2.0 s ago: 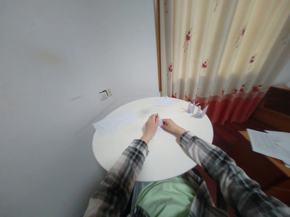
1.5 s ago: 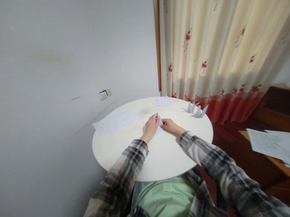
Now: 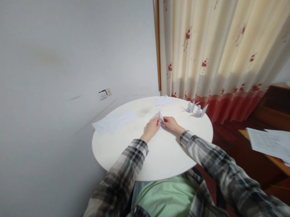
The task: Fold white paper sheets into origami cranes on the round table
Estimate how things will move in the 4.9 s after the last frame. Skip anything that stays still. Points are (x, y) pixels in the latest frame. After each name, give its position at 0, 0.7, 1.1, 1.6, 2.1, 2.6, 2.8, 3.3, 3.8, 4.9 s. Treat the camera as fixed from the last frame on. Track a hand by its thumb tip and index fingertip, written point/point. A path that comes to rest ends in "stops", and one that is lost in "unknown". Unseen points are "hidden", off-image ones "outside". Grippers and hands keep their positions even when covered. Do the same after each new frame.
left hand: (158, 123)/(159, 123) (159, 125)/(160, 125) (158, 125)/(159, 124) (156, 125)/(154, 119) (158, 124)/(157, 122) (156, 124)/(157, 124) (156, 124)/(157, 124) (156, 125)/(156, 117) (157, 125)/(159, 119) (158, 126)/(158, 125)
right hand: (162, 122)/(164, 124) (162, 120)/(164, 124) (164, 122)/(164, 122) (166, 122)/(166, 120) stops

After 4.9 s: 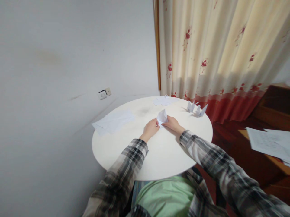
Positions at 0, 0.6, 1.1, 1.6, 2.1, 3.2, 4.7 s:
right hand: (162, 124)/(165, 119) (163, 124)/(165, 120) (166, 123)/(166, 120) (168, 121)/(166, 118) (164, 123)/(162, 122) (161, 123)/(161, 125) (162, 121)/(161, 124)

